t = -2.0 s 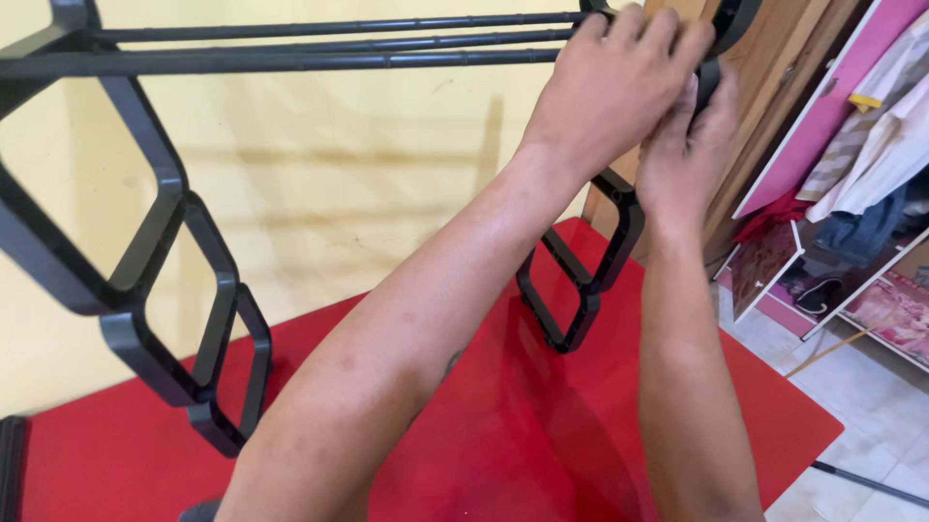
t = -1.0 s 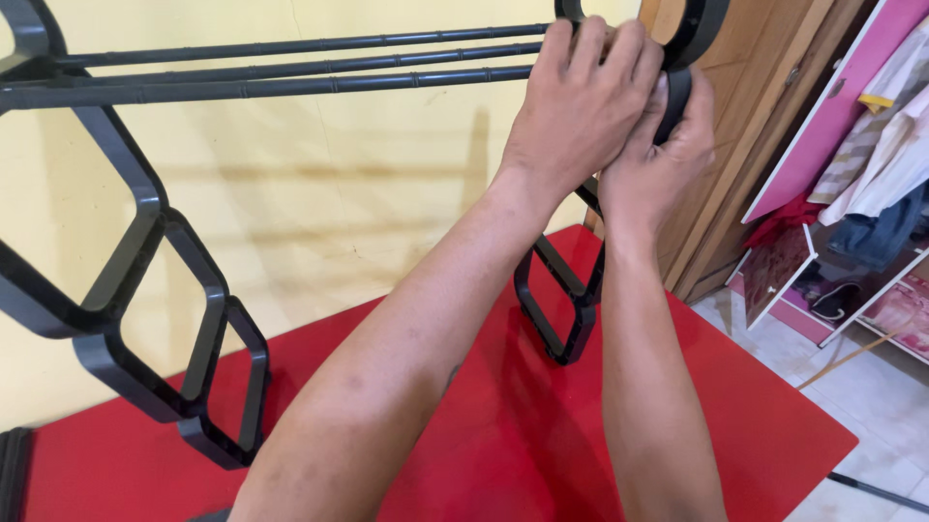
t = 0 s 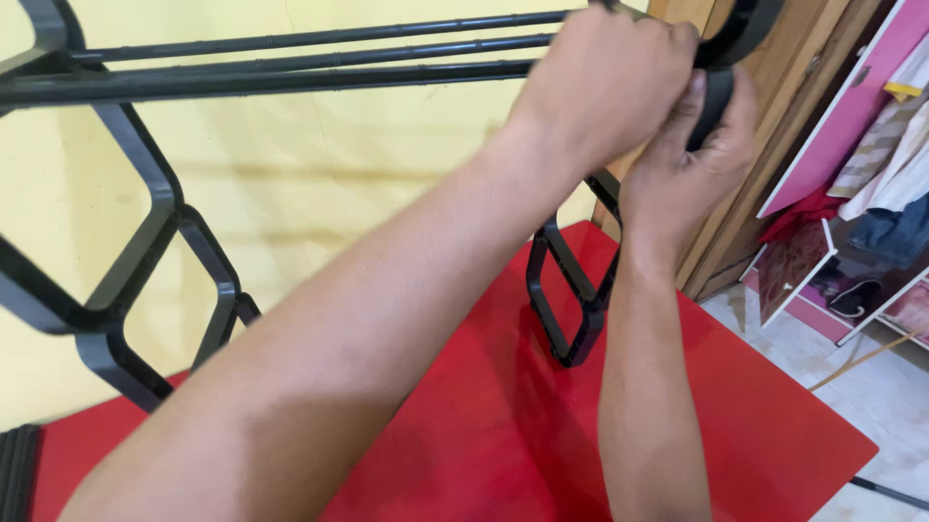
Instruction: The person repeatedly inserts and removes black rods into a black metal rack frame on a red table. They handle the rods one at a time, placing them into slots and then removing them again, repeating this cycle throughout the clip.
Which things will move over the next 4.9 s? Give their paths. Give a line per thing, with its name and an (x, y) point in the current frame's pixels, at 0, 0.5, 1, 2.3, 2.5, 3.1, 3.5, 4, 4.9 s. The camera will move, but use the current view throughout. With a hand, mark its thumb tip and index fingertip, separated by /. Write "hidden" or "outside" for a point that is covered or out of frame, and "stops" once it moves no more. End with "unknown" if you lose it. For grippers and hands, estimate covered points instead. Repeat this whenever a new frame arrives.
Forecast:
black rod: (334, 78) (361, 72) (313, 69) (187, 437) outside outside outside outside hidden
left hand: (687, 59)/(660, 41) (647, 62)/(639, 52) (655, 78)/(604, 88) outside outside outside outside outside outside
right hand: (694, 67)/(707, 60) (696, 75)/(704, 56) (722, 77)/(742, 67) outside outside outside outside outside outside

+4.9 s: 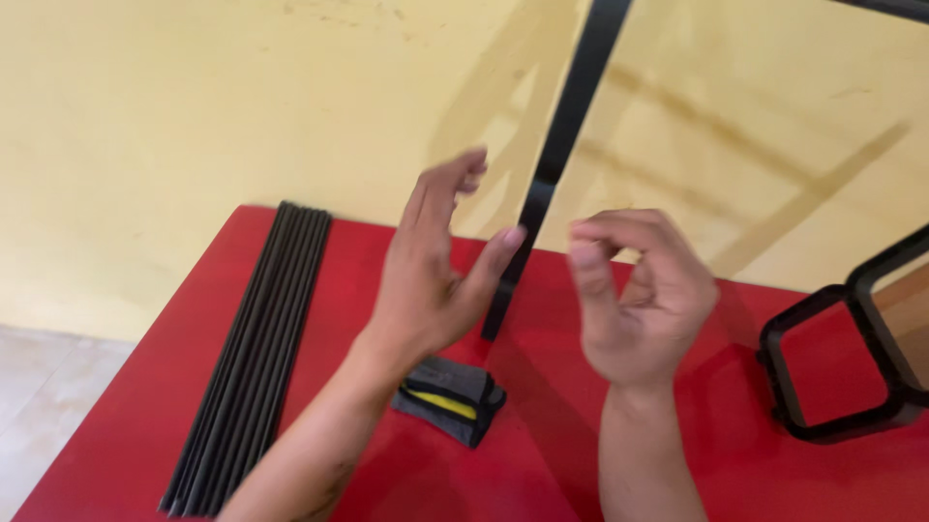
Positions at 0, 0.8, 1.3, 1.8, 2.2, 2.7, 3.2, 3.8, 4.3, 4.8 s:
black rod: hidden hidden outside outside outside outside (921, 0) (893, 7) outside (824, 73)
left hand: (511, 235)/(472, 155) (623, 14)/outside (617, 15)/outside (636, 3)/outside outside outside outside outside outside outside

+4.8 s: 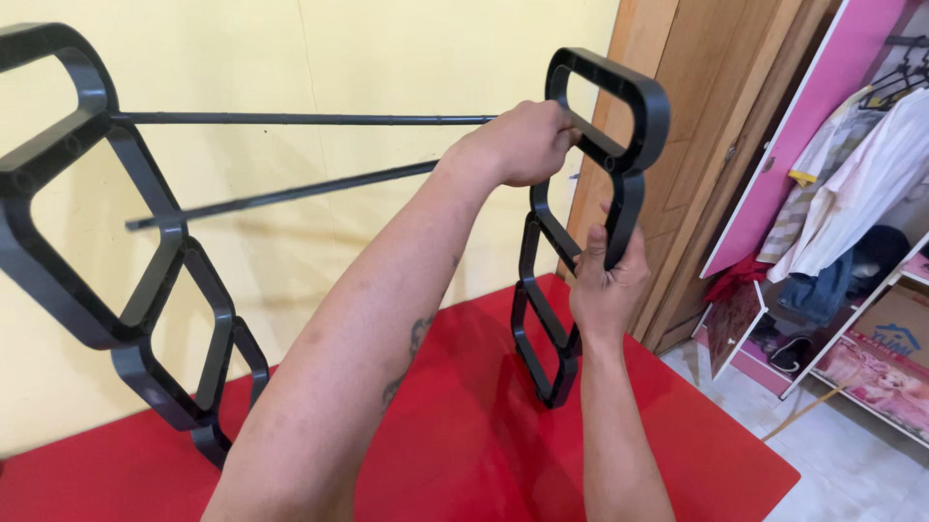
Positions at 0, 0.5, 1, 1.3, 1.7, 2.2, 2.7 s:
black rod: (348, 183) (334, 188) (364, 288) (316, 360) (156, 507) outside outside
left hand: (567, 137)/(574, 139) (560, 145)/(517, 159) (505, 314)/(521, 272) (416, 444)/(461, 418) outside outside outside
right hand: (594, 227)/(601, 209) (588, 225)/(597, 210) (580, 227)/(585, 226) (554, 254)/(585, 241) (483, 344)/(576, 325) outside outside

